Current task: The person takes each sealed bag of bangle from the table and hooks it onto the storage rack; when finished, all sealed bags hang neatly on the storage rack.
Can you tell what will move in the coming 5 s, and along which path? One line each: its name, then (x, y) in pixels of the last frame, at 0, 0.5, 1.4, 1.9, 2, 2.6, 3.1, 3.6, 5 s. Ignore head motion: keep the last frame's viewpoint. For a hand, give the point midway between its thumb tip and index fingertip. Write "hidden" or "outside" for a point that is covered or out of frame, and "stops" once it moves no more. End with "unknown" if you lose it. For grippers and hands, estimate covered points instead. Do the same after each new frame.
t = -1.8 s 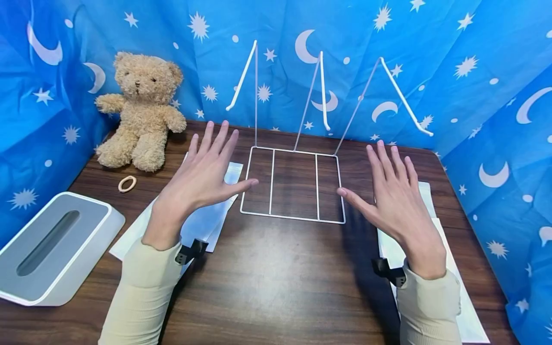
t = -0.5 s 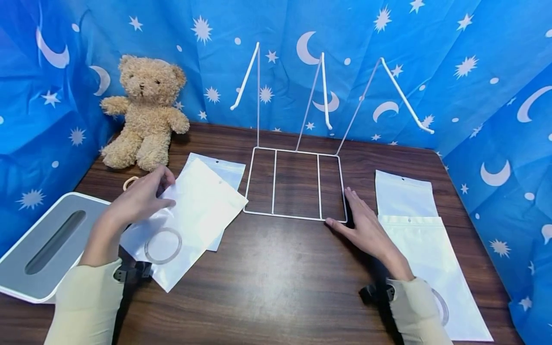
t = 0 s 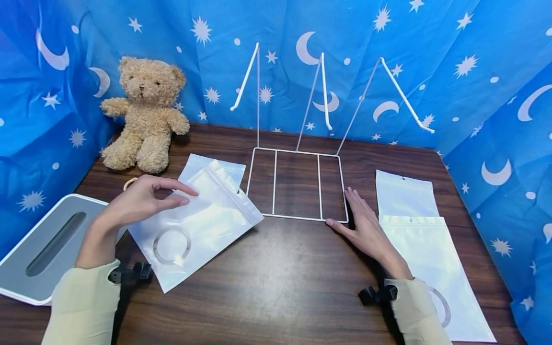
sealed bag with brown bangle: (194, 223) (209, 199) (228, 155) (243, 133) (245, 122) (254, 106) (254, 102) (252, 95) (252, 95)
sealed bag with yellow bangle: (216, 169) (216, 169) (216, 169) (216, 169) (216, 169) (216, 169) (216, 169) (216, 169) (202, 205)
left hand: (194, 197) (191, 182) (192, 139) (212, 113) (216, 105) (227, 90) (227, 94) (203, 142) (199, 187)

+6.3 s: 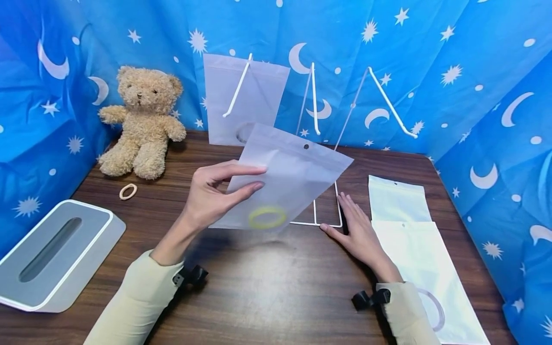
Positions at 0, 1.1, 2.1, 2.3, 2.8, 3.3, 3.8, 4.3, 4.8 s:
sealed bag with yellow bangle: (280, 180) (297, 148) (300, 113) stops
left hand: (263, 181) (280, 137) (288, 108) (288, 107) (270, 126) (251, 193) (253, 197) stops

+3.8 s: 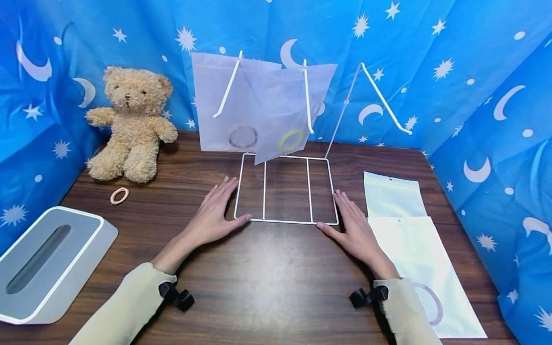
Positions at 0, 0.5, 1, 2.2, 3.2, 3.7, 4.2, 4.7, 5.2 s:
sealed bag with brown bangle: (423, 270) (423, 270) (423, 270) (422, 269) (426, 205) (407, 185) (394, 179) (368, 141) (360, 121)
right hand: (330, 208) (330, 207) (330, 207) (449, 241) (453, 209) (436, 182) (419, 172) (390, 133) (379, 116)

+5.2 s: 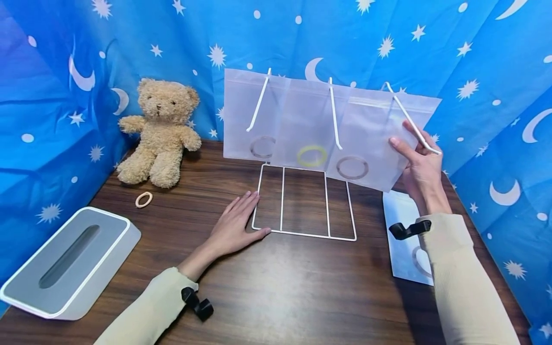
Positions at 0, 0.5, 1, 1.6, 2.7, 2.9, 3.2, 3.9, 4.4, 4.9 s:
sealed bag with brown bangle: (382, 137) (385, 133) (398, 126) stops
sealed bag with gray-brown bangle: (409, 236) (409, 236) (409, 236) (423, 234) (420, 232) (422, 231) (433, 234) (407, 210) (360, 196) (351, 191)
right hand: (402, 133) (424, 135) (441, 196) (444, 228) (437, 221) (439, 221) (450, 222) (432, 212) (380, 199) (368, 194)

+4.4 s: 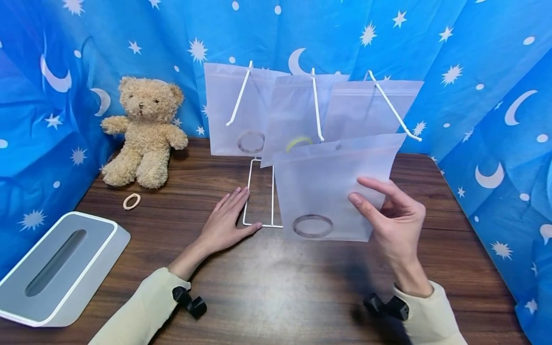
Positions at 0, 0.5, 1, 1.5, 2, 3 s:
sealed bag with gray-brown bangle: (335, 189) (326, 185) (321, 181) (316, 174) (310, 146) (308, 132)
right hand: (363, 190) (351, 185) (345, 181) (338, 165) (331, 141) (329, 129)

